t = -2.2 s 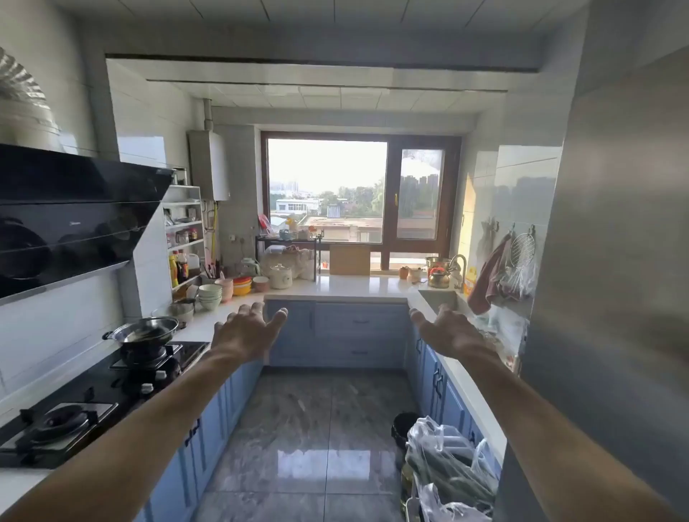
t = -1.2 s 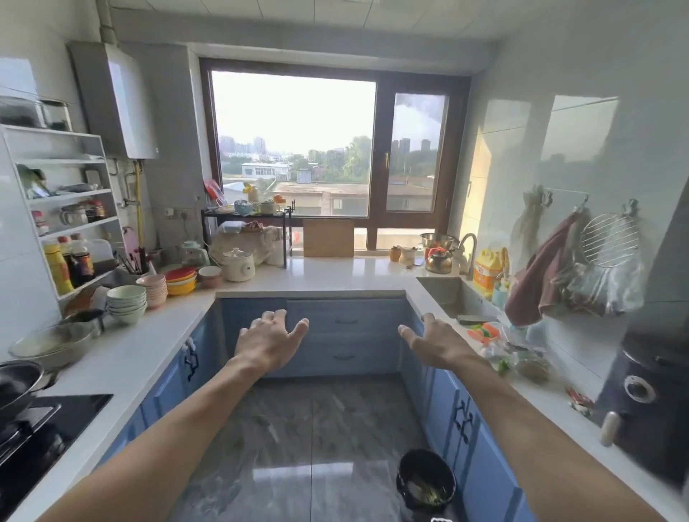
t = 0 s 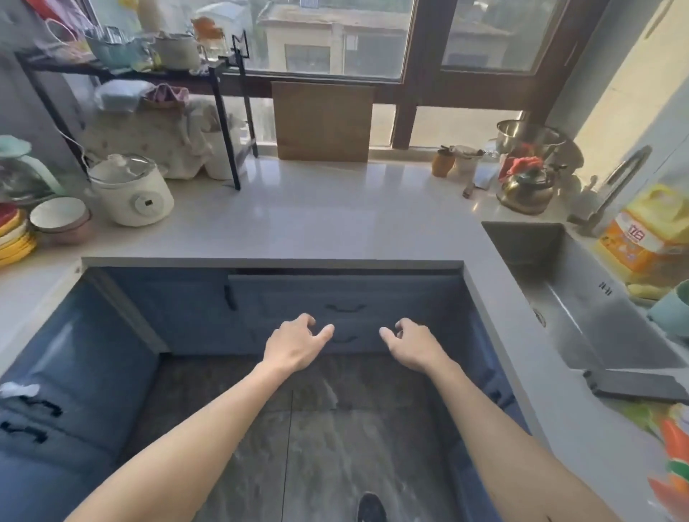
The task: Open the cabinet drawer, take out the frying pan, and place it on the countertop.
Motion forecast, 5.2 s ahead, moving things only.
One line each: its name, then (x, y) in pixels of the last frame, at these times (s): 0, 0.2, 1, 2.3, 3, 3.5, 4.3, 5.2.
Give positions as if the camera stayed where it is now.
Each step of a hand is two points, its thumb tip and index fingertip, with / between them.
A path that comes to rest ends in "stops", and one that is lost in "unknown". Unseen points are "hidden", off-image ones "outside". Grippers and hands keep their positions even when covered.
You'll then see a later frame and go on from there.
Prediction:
blue cabinet drawer: (346, 301) (346, 301) (345, 302) (348, 379) stops
left hand: (333, 322)/(314, 323) (346, 304)/(329, 307) (344, 313)/(340, 316) (350, 396)/(342, 401) (342, 383)/(328, 376) (319, 315)/(293, 308) (309, 336)/(300, 319) (305, 318)/(295, 294)
right hand: (382, 327)/(396, 328) (364, 308)/(371, 312) (351, 311)/(355, 316) (360, 392)/(365, 397) (370, 383)/(380, 376) (367, 320)/(382, 315) (350, 323)/(367, 316) (377, 316)/(375, 308)

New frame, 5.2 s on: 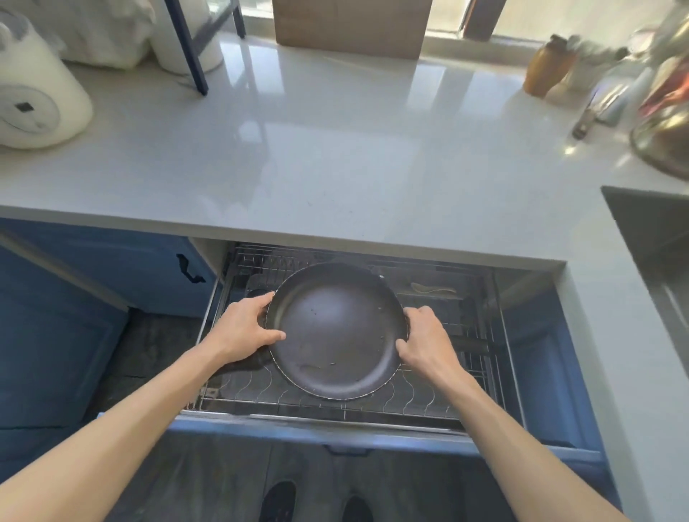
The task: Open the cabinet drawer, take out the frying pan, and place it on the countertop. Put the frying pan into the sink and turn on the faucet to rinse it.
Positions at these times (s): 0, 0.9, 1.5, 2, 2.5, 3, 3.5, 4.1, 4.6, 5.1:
blue cabinet drawer: (347, 439) (347, 439) (347, 439) (347, 439) (347, 439) (347, 439) (347, 439) (347, 400) (352, 335) (356, 286)
small black frying pan: (337, 329) (387, 169) stops
left hand: (284, 336)/(274, 289) (334, 171)/(330, 138) (333, 173)/(337, 146) (343, 149)/(327, 133) (326, 235)/(297, 196) (339, 451)/(313, 422) (343, 458)/(328, 462) (343, 415)/(333, 420) (346, 351)/(337, 353) (351, 299)/(343, 302)
right hand: (404, 341)/(402, 325) (455, 185)/(449, 178) (439, 193)/(436, 189) (429, 176)/(451, 168) (490, 262)/(523, 235) (426, 445)/(455, 422) (357, 461)/(375, 454) (361, 411)/(370, 427) (364, 345)/(370, 354) (365, 296)/(371, 306)

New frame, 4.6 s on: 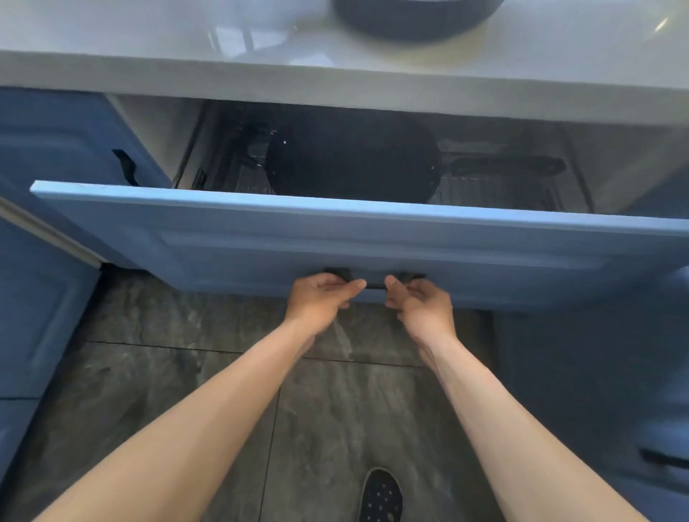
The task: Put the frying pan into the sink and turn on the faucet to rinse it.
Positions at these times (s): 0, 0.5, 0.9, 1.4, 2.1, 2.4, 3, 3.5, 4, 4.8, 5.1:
blue cabinet drawer: (371, 255) (373, 195) (375, 184) (374, 183) (402, 117) (402, 117) hidden hidden hidden hidden hidden
small black frying pan: (418, 13) (418, 13) (418, 13) (418, 13) (418, 13) (418, 13) (408, 5) outside outside outside outside
left hand: (362, 281)/(350, 288) (368, 213)/(356, 219) (369, 195)/(355, 204) (378, 192)/(355, 204) unknown
right hand: (389, 273)/(398, 286) (386, 210)/(395, 224) (386, 191)/(393, 203) (385, 189)/(394, 215) outside outside (498, 0)/(499, 13) outside outside outside outside

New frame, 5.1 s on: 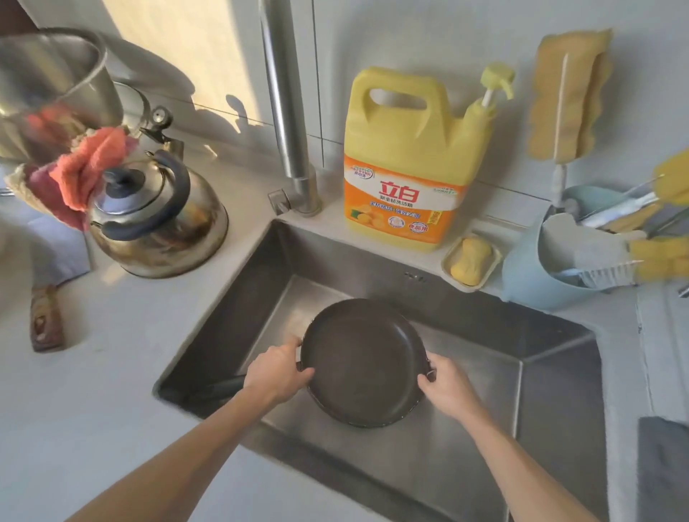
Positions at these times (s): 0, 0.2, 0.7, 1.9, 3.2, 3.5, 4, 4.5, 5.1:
small black frying pan: (364, 363) (364, 363) (364, 364) (364, 364) (363, 360) (351, 358) (357, 338) (350, 354) (345, 364)
left hand: (313, 365)/(299, 340) (314, 369)/(303, 345) (319, 354)/(301, 336) (278, 214)/(279, 207) (306, 352)/(300, 334) (294, 345)/(284, 325) (290, 341)/(287, 314) (284, 344)/(279, 329) (276, 349)/(266, 369)
right hand: (423, 380)/(411, 367) (417, 378)/(407, 359) (412, 379)/(413, 358) (413, 384)/(414, 354) (424, 390)/(427, 350) (415, 387)/(418, 346) (422, 369)/(435, 325) (416, 378)/(420, 339) (415, 369)/(406, 359)

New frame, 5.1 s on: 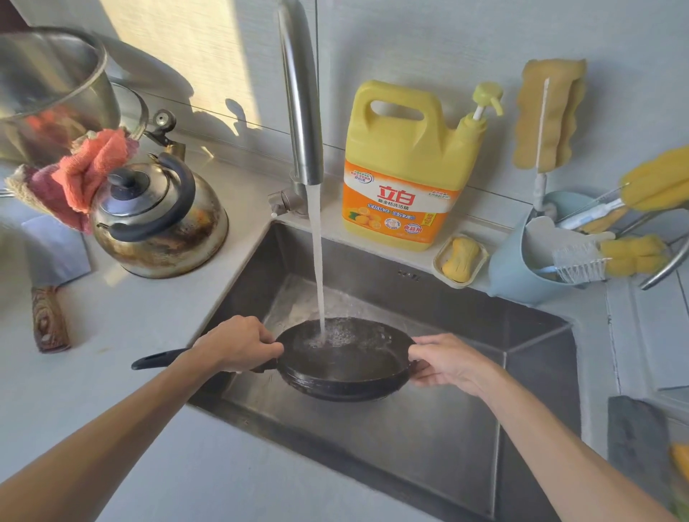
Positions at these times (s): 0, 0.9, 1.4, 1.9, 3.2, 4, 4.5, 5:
small black frying pan: (344, 357) (354, 339) (346, 350) (345, 364) (322, 339) (333, 338) (311, 345) (349, 351)
left hand: (278, 345)/(268, 364) (270, 355)/(275, 348) (264, 342)/(247, 367) (261, 368)/(271, 341) (231, 354)/(243, 324) (247, 344)/(260, 314) (212, 368)/(227, 336) (260, 356)/(276, 325)
right hand: (410, 360)/(402, 351) (414, 307)/(407, 325) (410, 318)/(400, 326) (405, 350)/(395, 348) (387, 343)/(382, 311) (396, 338)/(390, 314) (378, 348)/(371, 313) (412, 352)/(406, 329)

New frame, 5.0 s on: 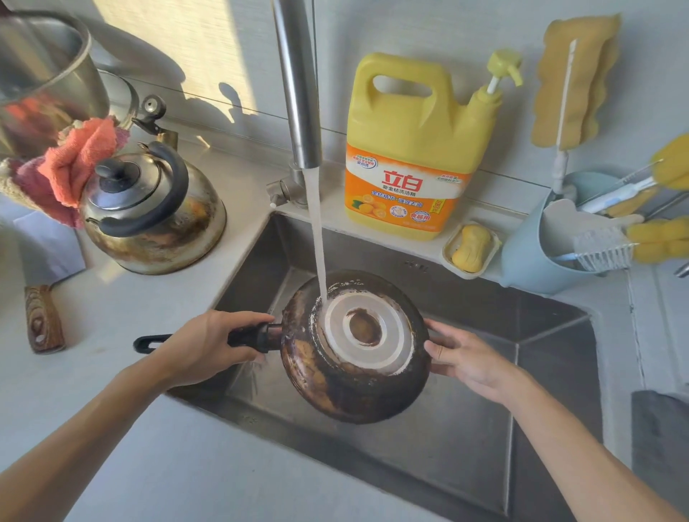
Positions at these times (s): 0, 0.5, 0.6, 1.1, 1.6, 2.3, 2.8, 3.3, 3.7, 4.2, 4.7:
small black frying pan: (355, 347) (352, 336) (351, 342) (353, 363) (357, 369) (368, 361) (368, 362) (368, 361) (367, 360) (368, 362) (381, 387)
left hand: (263, 354)/(279, 321) (265, 328)/(248, 346) (266, 330)/(244, 354) (274, 371)/(251, 373) (274, 387)/(280, 366) (298, 369)/(290, 354) (271, 200)/(272, 196) (288, 196)/(283, 185) (318, 356)/(305, 324) (291, 381)/(300, 361) (295, 362)/(307, 371)
right hand: (421, 347)/(414, 322) (422, 312)/(414, 356) (423, 321)/(414, 358) (423, 370)/(432, 379) (416, 368)/(418, 380) (421, 359)/(424, 340) (418, 363)/(420, 342) (422, 367)/(416, 346) (419, 368)/(412, 339) (426, 376)/(415, 339) (450, 390)/(445, 400)

